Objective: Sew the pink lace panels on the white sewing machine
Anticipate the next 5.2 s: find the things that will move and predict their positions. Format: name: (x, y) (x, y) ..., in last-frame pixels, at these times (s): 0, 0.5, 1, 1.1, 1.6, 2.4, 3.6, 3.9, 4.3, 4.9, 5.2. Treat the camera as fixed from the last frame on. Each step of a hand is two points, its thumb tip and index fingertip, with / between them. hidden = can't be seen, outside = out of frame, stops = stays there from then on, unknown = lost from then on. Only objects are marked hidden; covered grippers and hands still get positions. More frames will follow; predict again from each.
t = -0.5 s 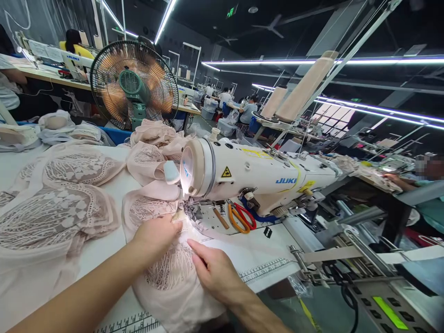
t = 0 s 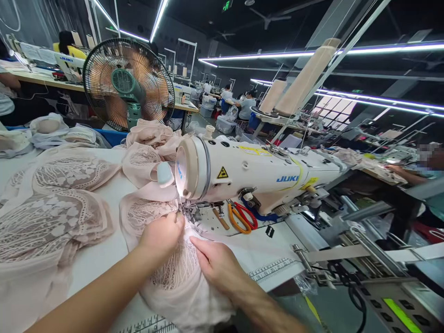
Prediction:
pink lace bra panel: (166, 255) (171, 253) (169, 248) (171, 248) (168, 237) (167, 224) (165, 208) (165, 207) (161, 197) (157, 199) (156, 199)
left hand: (168, 233)/(177, 225) (168, 232)/(176, 224) (168, 223)/(174, 221) (172, 228)/(175, 221) (174, 281)/(176, 226) (170, 259)/(170, 215) (165, 225)/(162, 198) (166, 218)/(160, 196) (178, 224)/(178, 215) (173, 269)/(188, 243) (171, 246)/(185, 239)

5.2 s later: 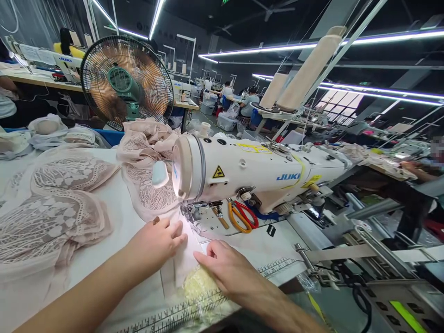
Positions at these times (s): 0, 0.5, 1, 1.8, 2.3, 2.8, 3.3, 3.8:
pink lace bra panel: (154, 199) (154, 193) (151, 191) (149, 189) (146, 182) (144, 180) stops
pink lace bra panel: (47, 222) (47, 222) (47, 222) (47, 222) (47, 222) (47, 222) (23, 243) outside
right hand: (214, 270)/(198, 262) (209, 262)/(187, 239) (196, 250)/(186, 233) unknown

